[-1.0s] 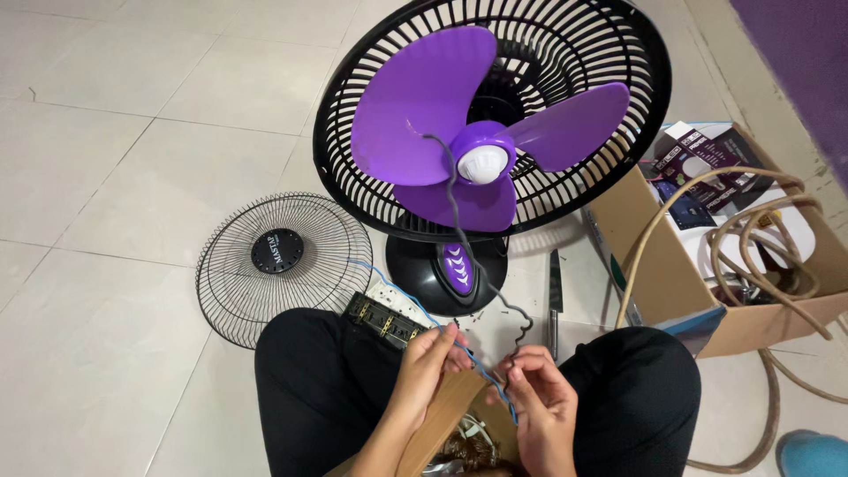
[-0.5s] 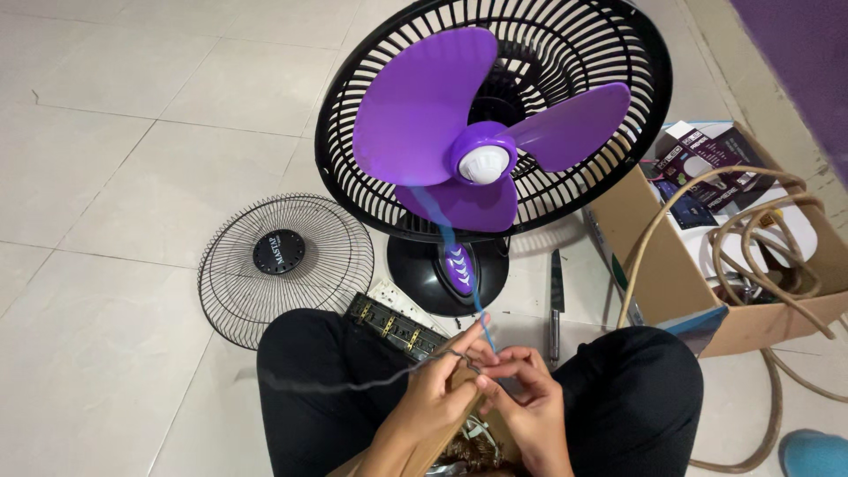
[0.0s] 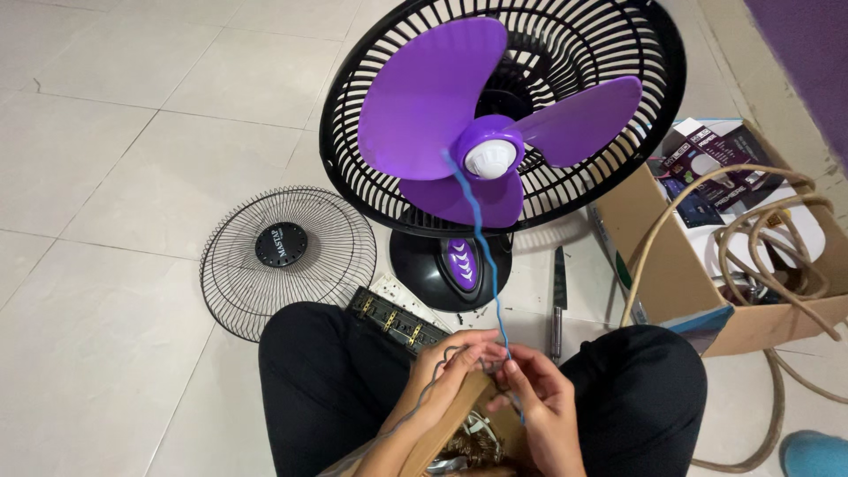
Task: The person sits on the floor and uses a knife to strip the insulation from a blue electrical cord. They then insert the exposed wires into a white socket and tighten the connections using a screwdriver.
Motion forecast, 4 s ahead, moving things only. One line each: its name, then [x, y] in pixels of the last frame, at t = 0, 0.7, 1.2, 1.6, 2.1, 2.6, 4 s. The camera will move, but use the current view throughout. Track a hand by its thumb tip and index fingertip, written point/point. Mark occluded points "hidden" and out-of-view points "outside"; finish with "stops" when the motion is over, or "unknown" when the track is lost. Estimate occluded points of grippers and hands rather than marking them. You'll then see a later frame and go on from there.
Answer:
twisted blue and black electrical wires: [507, 358] [462, 361] [475, 361] [472, 362] [474, 363] [484, 360] [493, 395]
left hand: [477, 344]/[493, 332] [441, 328]/[447, 331] [386, 319]/[398, 333] [354, 311]/[375, 322] [321, 285]/[339, 299] [398, 305]/[417, 289] [440, 331]/[462, 325]
right hand: [508, 365]/[499, 348] [469, 370]/[470, 372] [489, 375]/[485, 378] [491, 370]/[487, 371] [493, 373]/[489, 376] [498, 365]/[496, 371] [518, 369]/[511, 371]

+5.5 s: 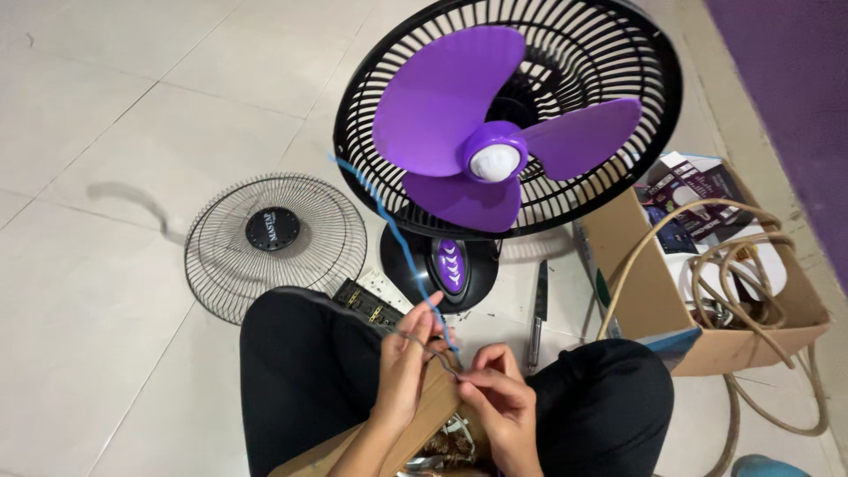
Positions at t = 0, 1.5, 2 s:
twisted blue and black electrical wires: [454, 355] [452, 366] [477, 386]
right hand: [463, 390]/[462, 381] [455, 378]/[469, 372] [493, 360]/[487, 364]

